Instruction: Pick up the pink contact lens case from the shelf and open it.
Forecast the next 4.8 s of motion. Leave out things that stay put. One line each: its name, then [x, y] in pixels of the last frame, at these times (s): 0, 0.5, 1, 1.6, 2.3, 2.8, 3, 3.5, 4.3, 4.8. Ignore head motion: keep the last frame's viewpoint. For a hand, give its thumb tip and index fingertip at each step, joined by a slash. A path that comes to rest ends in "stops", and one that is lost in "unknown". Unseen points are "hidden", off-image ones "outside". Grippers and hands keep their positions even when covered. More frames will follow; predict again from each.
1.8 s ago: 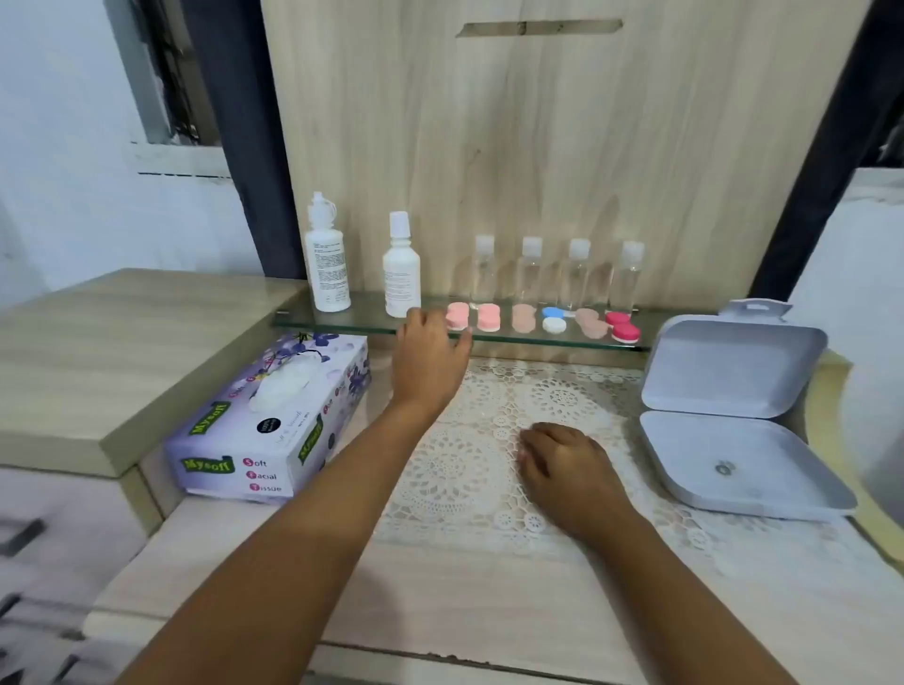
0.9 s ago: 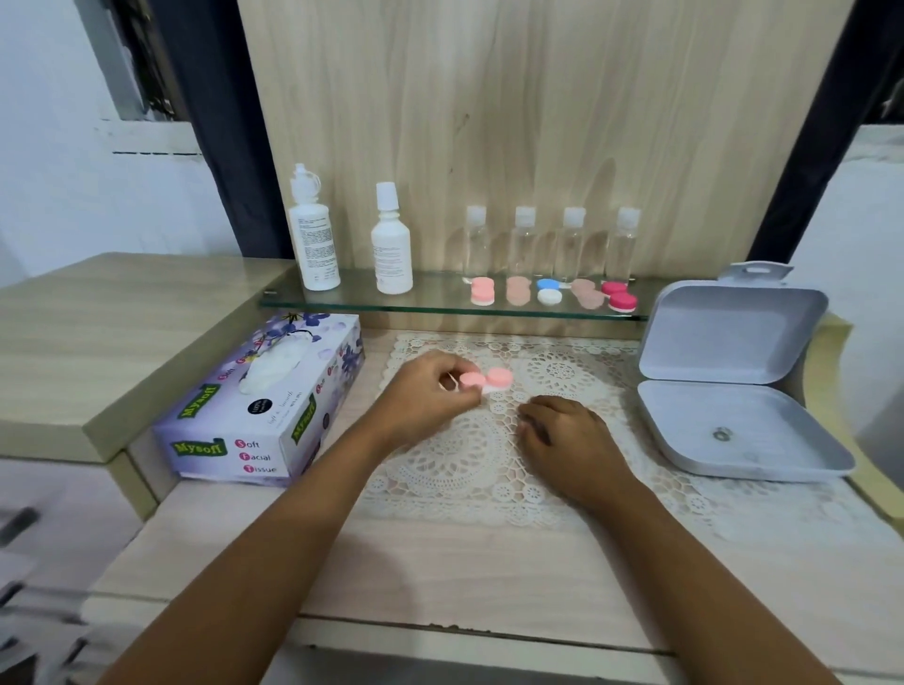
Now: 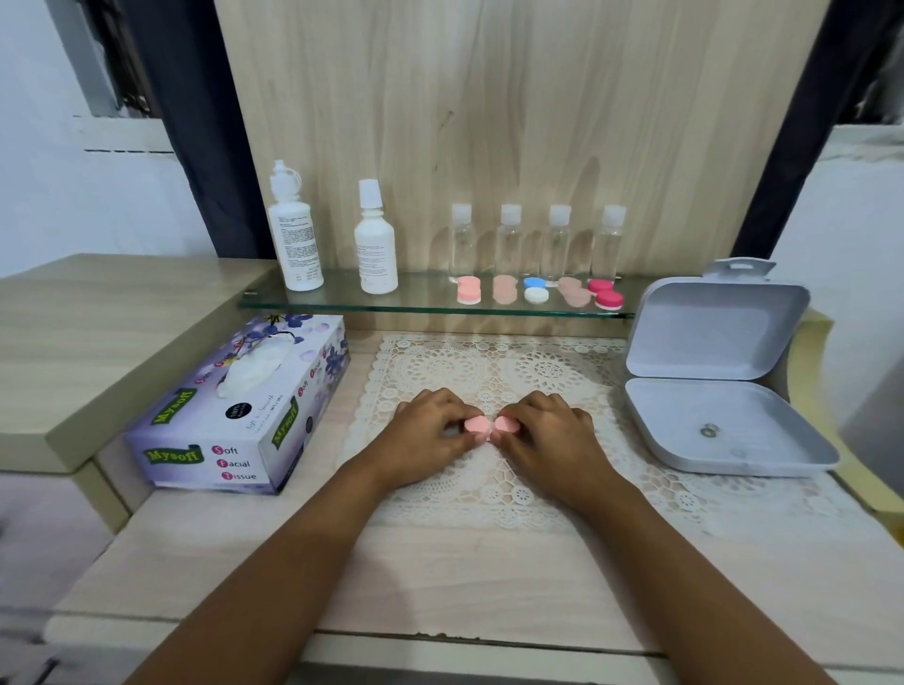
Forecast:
pink lens case cap: [477, 424] [479, 424] [478, 423] [477, 420] [468, 401] stops
left hand: [488, 431]/[491, 410] [487, 433]/[489, 410] [478, 431]/[483, 411] [486, 428]/[477, 415] [465, 404]/[465, 369] [483, 431]/[476, 411] stops

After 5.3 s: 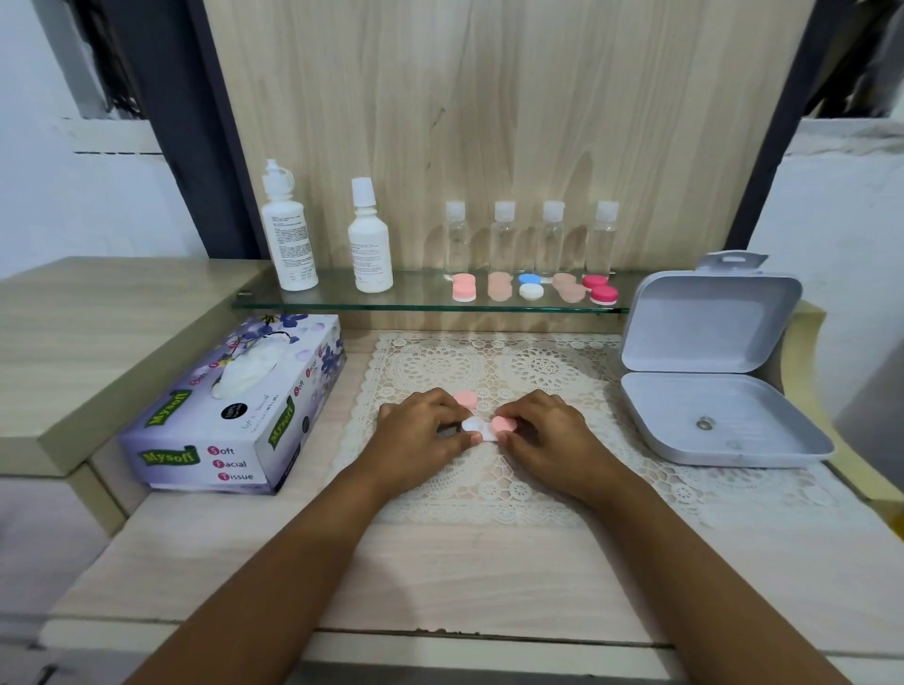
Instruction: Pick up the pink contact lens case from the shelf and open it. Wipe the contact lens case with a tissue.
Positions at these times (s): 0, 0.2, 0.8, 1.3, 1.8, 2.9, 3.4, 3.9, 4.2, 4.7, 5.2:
white contact lens case base: [487, 429] [488, 429] [488, 430] [487, 429] [489, 428] [493, 423] [524, 390] [685, 378] [681, 392] [681, 399] [537, 393]
pink lens case cap: [501, 424] [503, 422] [503, 421] [503, 420] [513, 400] stops
left hand: [482, 429]/[477, 411] [483, 428]/[477, 410] [482, 427]/[477, 409] [482, 426]/[480, 409] [482, 427]/[480, 411] [450, 406]/[448, 380] [455, 414]/[443, 386] stops
right hand: [495, 427]/[488, 415] [483, 431]/[490, 401] [494, 430]/[491, 391] [493, 430]/[492, 409] [510, 402]/[517, 396] [503, 424]/[504, 406] [534, 396]/[542, 380] [699, 393]/[716, 378] [719, 432]/[705, 399] [731, 426]/[693, 395] [548, 401]/[556, 377]

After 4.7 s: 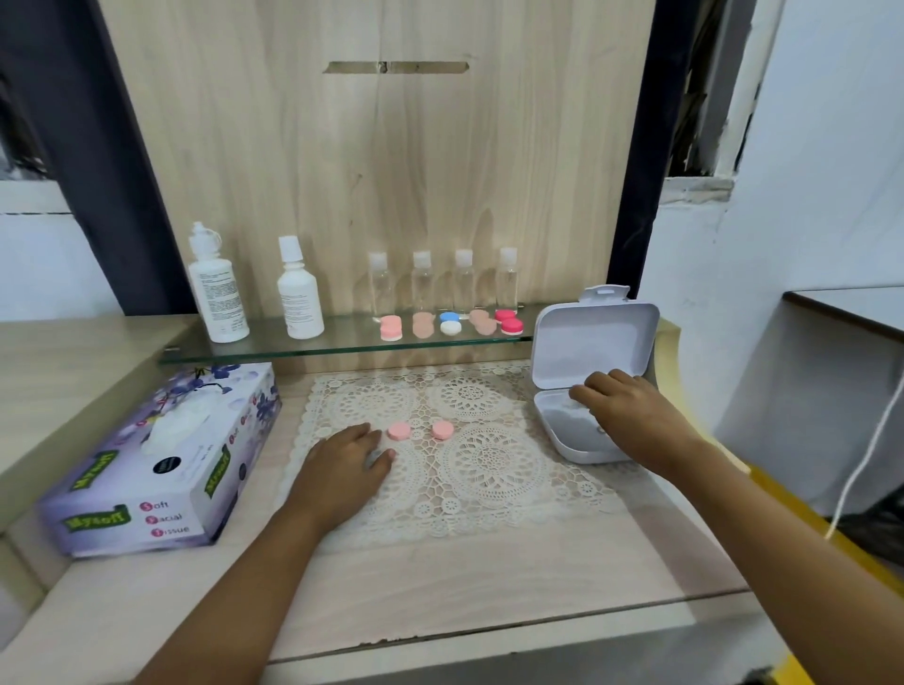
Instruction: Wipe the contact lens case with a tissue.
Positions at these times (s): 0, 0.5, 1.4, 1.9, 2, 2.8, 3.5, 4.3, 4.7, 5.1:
white contact lens case base: [582, 410] [461, 417] [431, 454] stops
white tissue: [181, 422] [181, 422] [181, 422] [181, 422] [184, 416] [178, 407] [239, 350] [400, 460] [402, 470] [403, 478]
left hand: [391, 446]/[379, 423] [390, 444]/[379, 422] [361, 379]/[366, 381] [173, 405]/[196, 391] [175, 417]/[195, 403] [203, 380]/[205, 389] [243, 314]/[251, 331] [398, 433]/[414, 429] [421, 444]/[418, 442] [419, 458]/[426, 448]
right hand: [622, 428]/[589, 405] [471, 422]/[477, 401] [441, 454]/[442, 437] stops

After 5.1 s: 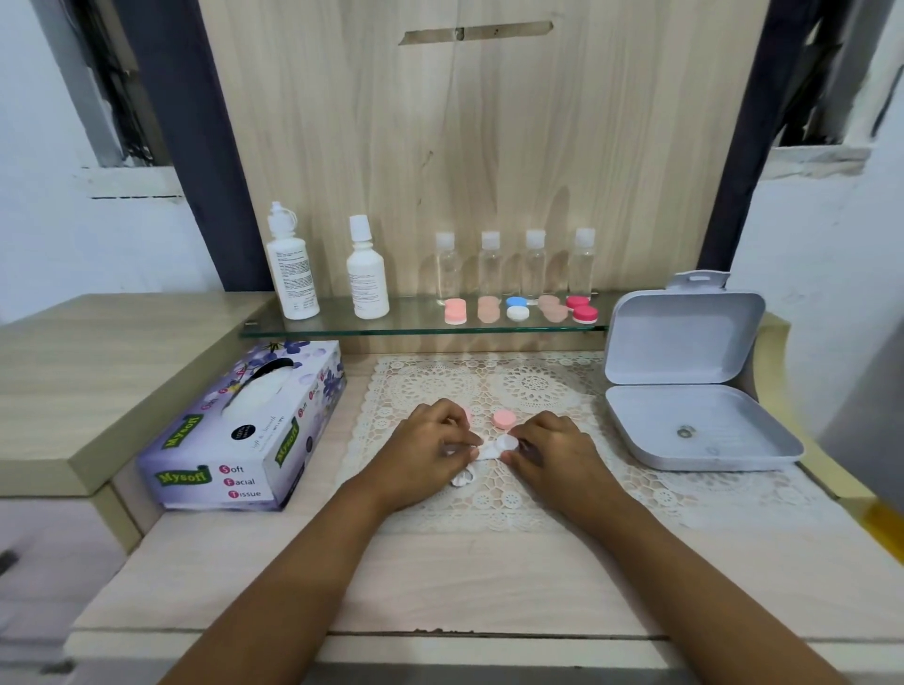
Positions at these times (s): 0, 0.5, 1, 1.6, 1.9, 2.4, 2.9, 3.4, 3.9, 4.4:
white tissue: [463, 466] [464, 467] [474, 464] [471, 468] [468, 464] [458, 434] [492, 452] [547, 451] [517, 465] [514, 465]
left hand: [479, 447]/[487, 437] [479, 446]/[486, 438] [483, 446]/[473, 450] [484, 445]/[477, 446] [481, 441]/[479, 440] [469, 401]/[475, 399] [494, 407]/[497, 405] [495, 445]/[485, 425] [488, 442]/[490, 430] [488, 443]/[487, 427]
right hand: [502, 447]/[503, 430] [503, 446]/[501, 426] [502, 444]/[503, 427] [502, 444]/[504, 426] [502, 443]/[504, 425] [507, 431]/[502, 406] [498, 417]/[491, 407] [542, 403]/[529, 401] [512, 439]/[506, 435] [516, 446]/[506, 437]

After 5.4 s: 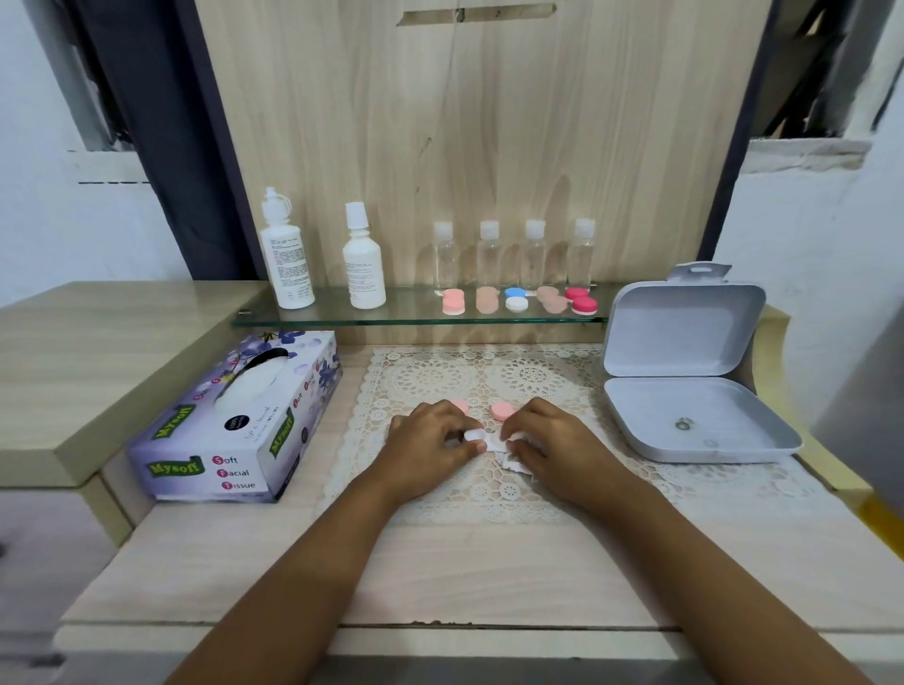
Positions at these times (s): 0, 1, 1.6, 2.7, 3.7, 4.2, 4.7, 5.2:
white contact lens case base: [487, 439] [486, 441] [487, 442] [485, 441] [492, 420] [488, 418] [490, 424] [485, 426]
white tissue: [514, 459] [516, 459] [518, 458] [523, 450] [535, 445] [524, 454] [518, 429] [502, 430]
right hand: [509, 440]/[500, 433] [507, 442]/[495, 429] [510, 448]/[496, 438] [502, 431]/[506, 432] [517, 407]/[512, 402] [513, 416]/[505, 400] [509, 417]/[510, 412] [505, 417]/[507, 419]

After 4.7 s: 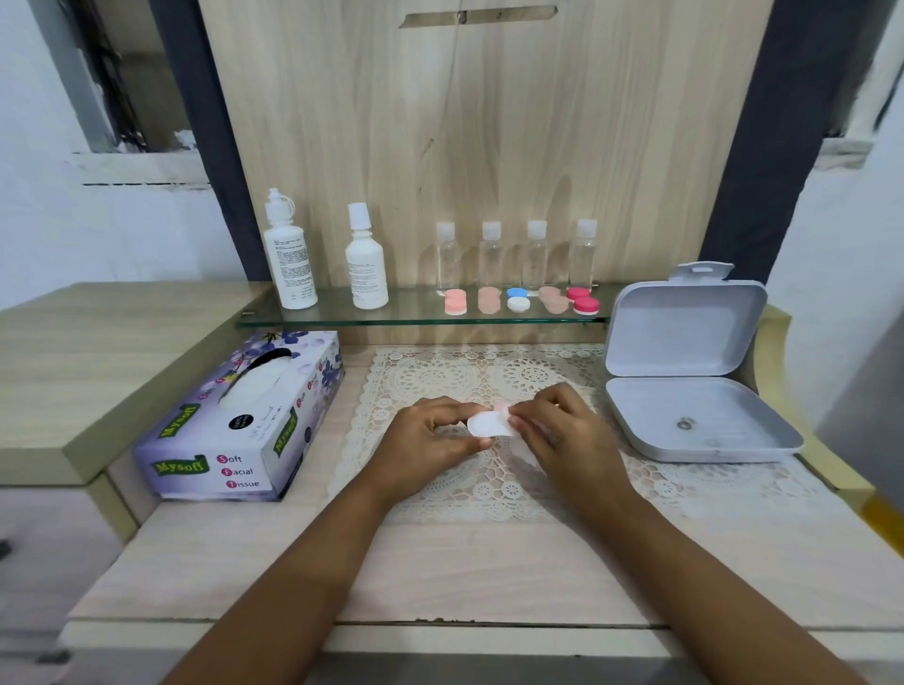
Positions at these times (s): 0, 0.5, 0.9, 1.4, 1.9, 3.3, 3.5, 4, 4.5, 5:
white tissue: [520, 428] [504, 429] hidden hidden hidden [525, 454] [522, 451] [516, 453] [524, 454] [530, 443]
left hand: [492, 441]/[490, 408] [492, 445]/[494, 412] [493, 448]/[501, 417] [489, 450]/[501, 421] [488, 443]/[491, 409] [484, 424]/[493, 401] [473, 405]/[488, 400] [468, 437]/[477, 411] stops
right hand: [511, 417]/[511, 412] [507, 416]/[509, 419] [492, 421]/[494, 426] [483, 429]/[481, 433] [515, 415]/[513, 421] [514, 419]/[508, 412] [510, 423]/[504, 412] [513, 442]/[506, 441] [547, 451]/[508, 433] [536, 431]/[526, 428]

